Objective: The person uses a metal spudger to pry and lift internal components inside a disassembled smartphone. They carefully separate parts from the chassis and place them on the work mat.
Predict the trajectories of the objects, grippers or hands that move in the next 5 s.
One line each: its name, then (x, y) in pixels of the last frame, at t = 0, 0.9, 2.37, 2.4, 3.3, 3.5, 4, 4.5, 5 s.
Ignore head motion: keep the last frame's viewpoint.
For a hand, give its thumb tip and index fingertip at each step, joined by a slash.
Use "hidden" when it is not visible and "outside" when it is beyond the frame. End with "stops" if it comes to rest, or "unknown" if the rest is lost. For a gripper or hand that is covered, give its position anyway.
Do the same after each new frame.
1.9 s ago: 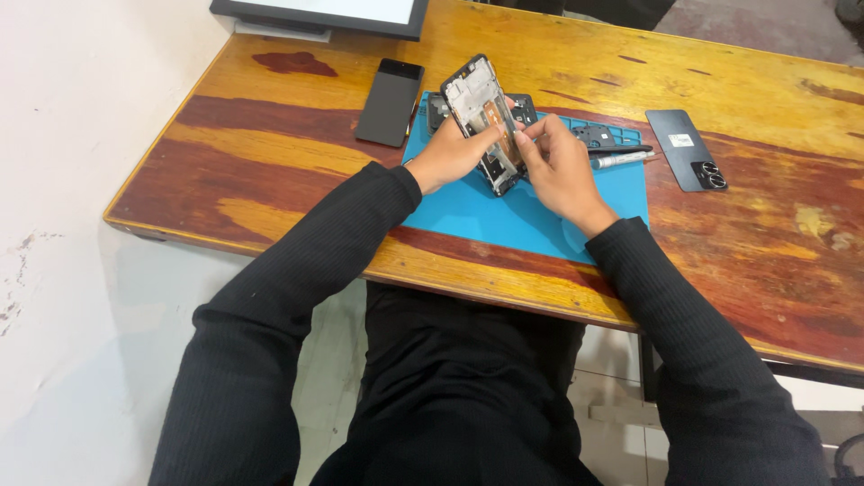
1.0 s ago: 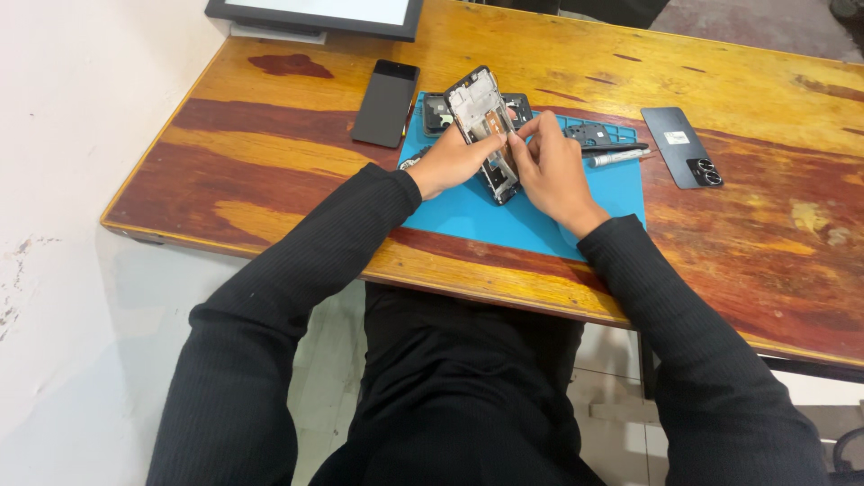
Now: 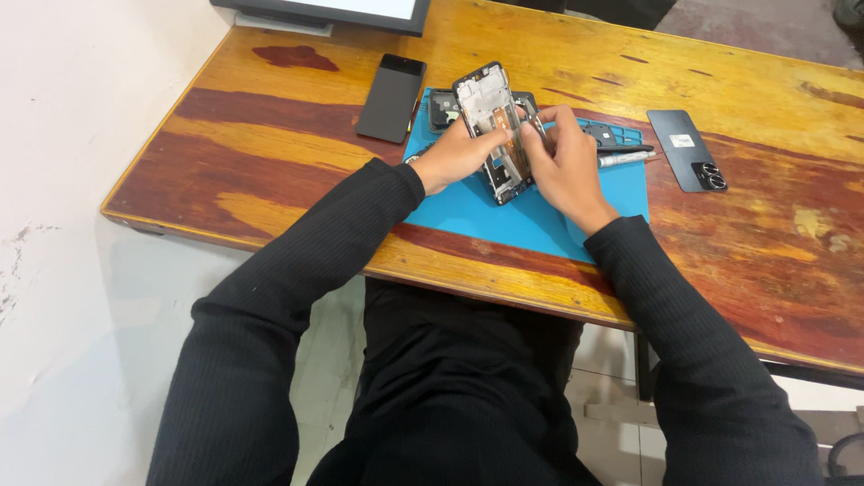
thin metal spudger: (529, 117) (530, 123) (532, 128) (532, 128) (533, 134) (533, 134) (529, 137) (532, 134) (523, 136)
left hand: (509, 132)/(521, 111) (507, 142)/(512, 126) (514, 147)/(524, 129) (514, 148)/(525, 129) (511, 155)/(521, 142) (511, 155)/(525, 136) (512, 157)/(524, 133) (511, 163)/(528, 131) (516, 155)/(525, 141)
right hand: (527, 127)/(538, 126) (519, 133)/(532, 137) (522, 135)/(532, 137) (521, 135)/(532, 138) (523, 139)/(534, 134) (518, 141)/(534, 134) (522, 140)/(528, 138) (523, 138)/(533, 137) (525, 146)/(534, 143)

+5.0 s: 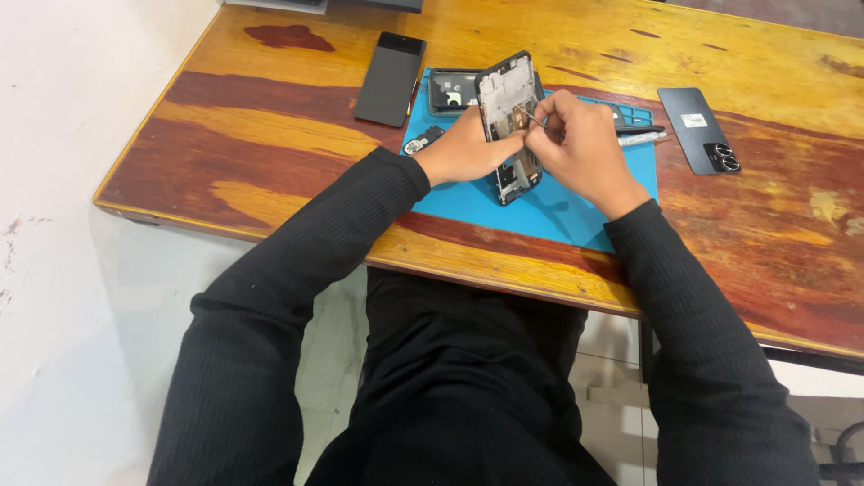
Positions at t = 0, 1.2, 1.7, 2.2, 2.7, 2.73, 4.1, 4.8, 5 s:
open smartphone chassis with orange flex cable: (510, 127) (508, 127) (506, 126) (505, 124) (503, 124) (503, 124) (497, 108) (486, 111) (487, 109)
left hand: (523, 138)/(534, 123) (517, 137)/(529, 125) (515, 131)/(525, 117) (518, 126)/(529, 114) (516, 129)/(532, 104) (515, 128)/(532, 103) (510, 107)/(522, 100) (495, 101)/(494, 97) (497, 101)/(496, 98)
right hand: (534, 128)/(543, 125) (528, 118)/(539, 114) (529, 128)/(545, 119) (532, 119)/(544, 117) (527, 123)/(526, 123) (527, 124)/(524, 122) (523, 132)/(517, 104) (541, 115)/(541, 111) (532, 122)/(532, 110)

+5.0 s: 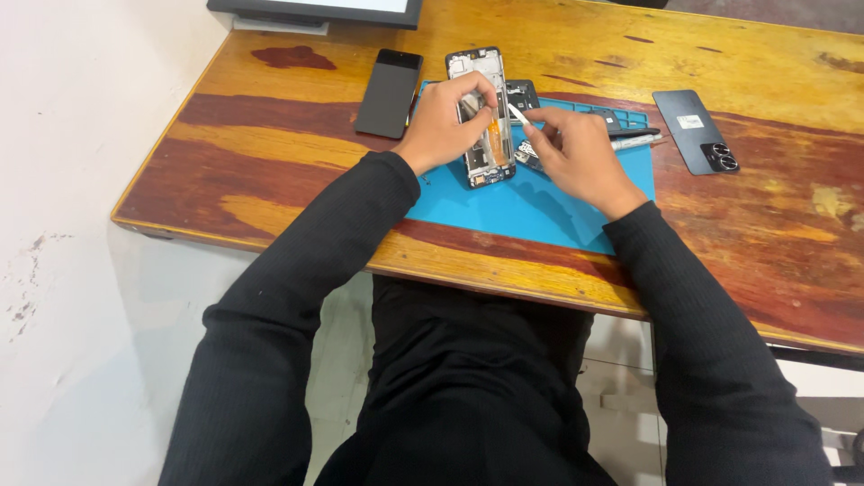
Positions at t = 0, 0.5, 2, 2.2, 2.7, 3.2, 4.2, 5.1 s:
right hand: (526, 128)/(526, 116) (538, 127)/(529, 102) (510, 138)/(517, 125) (510, 137)/(521, 129) (507, 137)/(518, 132) (508, 136)/(517, 132) (511, 129)/(521, 126) (505, 126)/(517, 125)

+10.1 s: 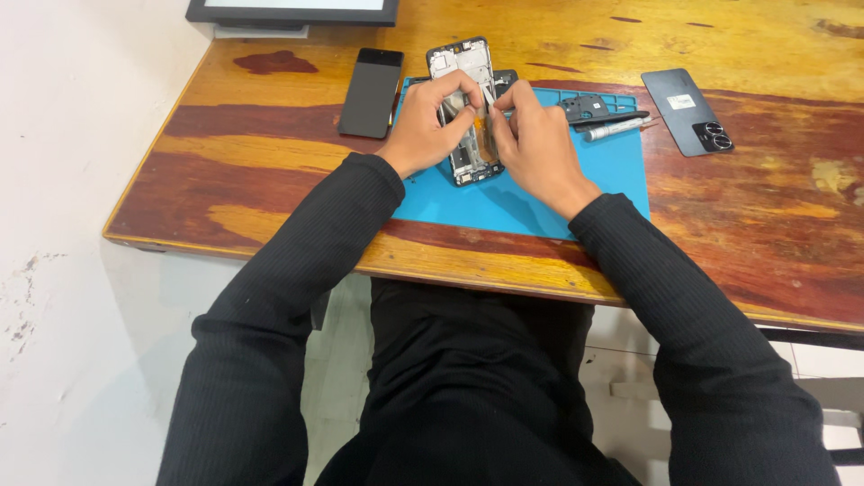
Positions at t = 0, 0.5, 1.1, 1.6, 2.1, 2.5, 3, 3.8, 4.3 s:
thin metal spudger: (489, 101) (492, 107) (495, 122) (495, 123) (499, 122) (494, 150) (498, 161) (502, 141) (504, 142)
left hand: (475, 107)/(473, 105) (474, 107)/(473, 105) (474, 105)/(470, 105) (472, 107)/(470, 105) (474, 108)/(476, 105) (475, 107)/(451, 17) (479, 101)/(440, 26) (482, 108)/(456, 52) (481, 103)/(453, 56)
right hand: (493, 112)/(504, 111) (495, 118)/(507, 115) (500, 132)/(513, 133) (500, 130)/(513, 128) (504, 126)/(516, 122) (503, 163)/(479, 99) (496, 171)/(482, 103) (500, 157)/(496, 79) (501, 161)/(488, 116)

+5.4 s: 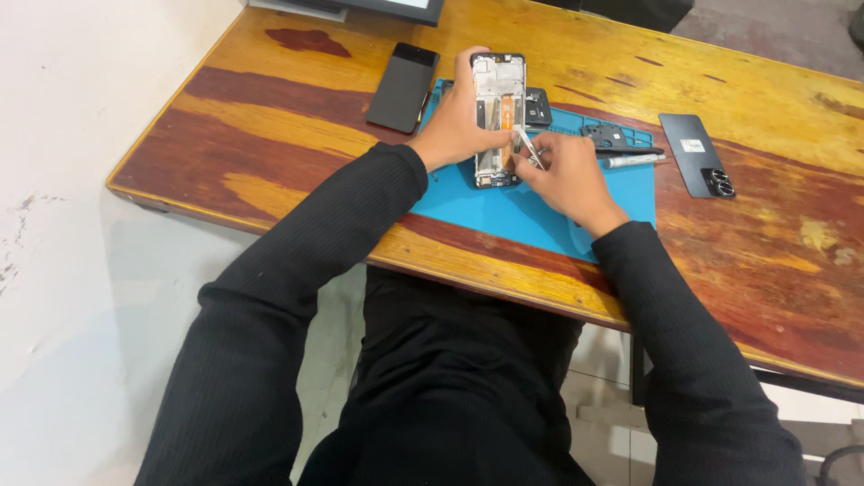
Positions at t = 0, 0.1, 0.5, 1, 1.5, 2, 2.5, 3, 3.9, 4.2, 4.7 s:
left hand: (512, 134)/(490, 48) (511, 134)/(491, 50) (510, 144)/(490, 54) (517, 139)/(510, 85) (516, 140)/(516, 90) (518, 139)/(515, 93) (520, 140)/(516, 96) (518, 138)/(515, 86) (517, 142)/(518, 83) (518, 143)/(515, 96) (519, 150)/(519, 107)
right hand: (517, 160)/(526, 161) (516, 158)/(526, 159) (511, 153)/(527, 153) (519, 143)/(534, 146) (525, 154)/(529, 150) (524, 156)/(531, 147) (522, 150)/(538, 151) (522, 154)/(527, 136) (521, 152)/(525, 159) (517, 161)/(523, 161) (520, 170)/(513, 156)

